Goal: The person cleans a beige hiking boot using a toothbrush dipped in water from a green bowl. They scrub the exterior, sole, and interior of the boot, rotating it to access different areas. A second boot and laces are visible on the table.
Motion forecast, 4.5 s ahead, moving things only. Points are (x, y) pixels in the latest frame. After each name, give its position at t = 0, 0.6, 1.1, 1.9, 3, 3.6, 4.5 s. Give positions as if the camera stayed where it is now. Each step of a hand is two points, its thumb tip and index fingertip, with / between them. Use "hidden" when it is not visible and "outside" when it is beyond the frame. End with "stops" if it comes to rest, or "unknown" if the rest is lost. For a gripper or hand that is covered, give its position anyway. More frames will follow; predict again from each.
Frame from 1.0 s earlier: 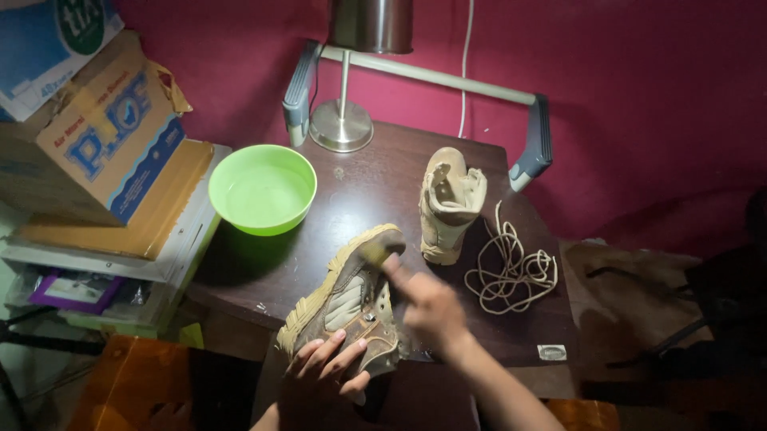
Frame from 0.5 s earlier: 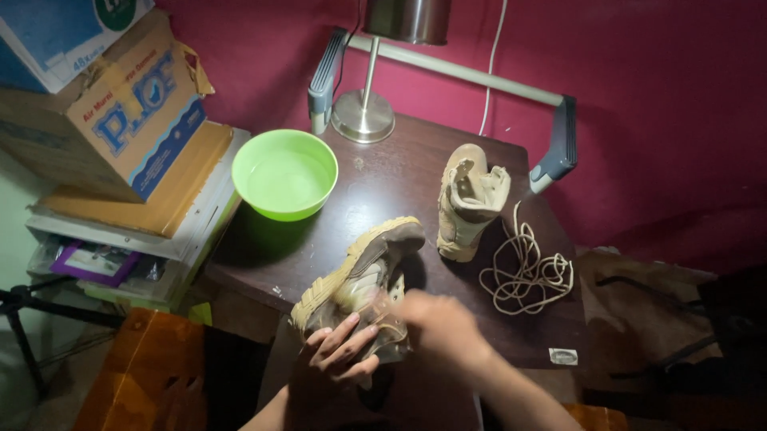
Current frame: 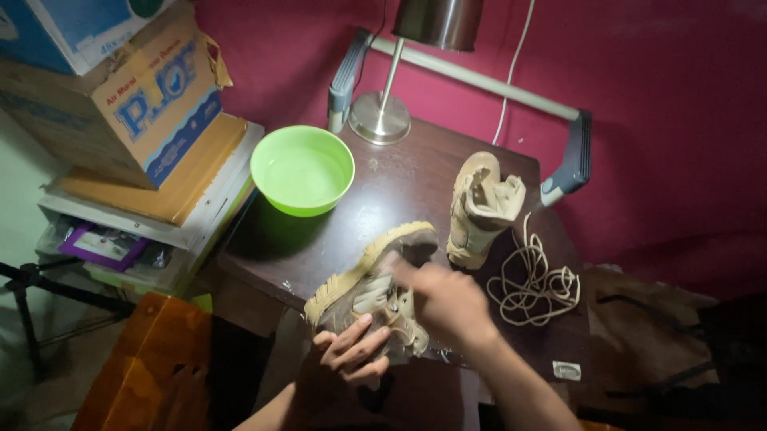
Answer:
beige hiking boot: (369, 296) (370, 300) (370, 299) (374, 292) (381, 288) (383, 286) (364, 269)
yellowish toothbrush: (395, 271) (401, 232) (374, 280) (430, 234) (436, 247) (437, 236) (418, 257)
left hand: (378, 360)/(385, 363) (380, 364)/(386, 366) (376, 360)/(387, 365) (381, 355)/(383, 361) (376, 346)/(384, 358) (382, 349)/(384, 355) (351, 308)/(328, 309)
right hand: (420, 290)/(382, 262) (426, 266)/(392, 242) (418, 294)/(378, 269) (444, 263)/(429, 233) (458, 277)/(443, 246) (458, 274)/(444, 231) (450, 271)/(426, 248)

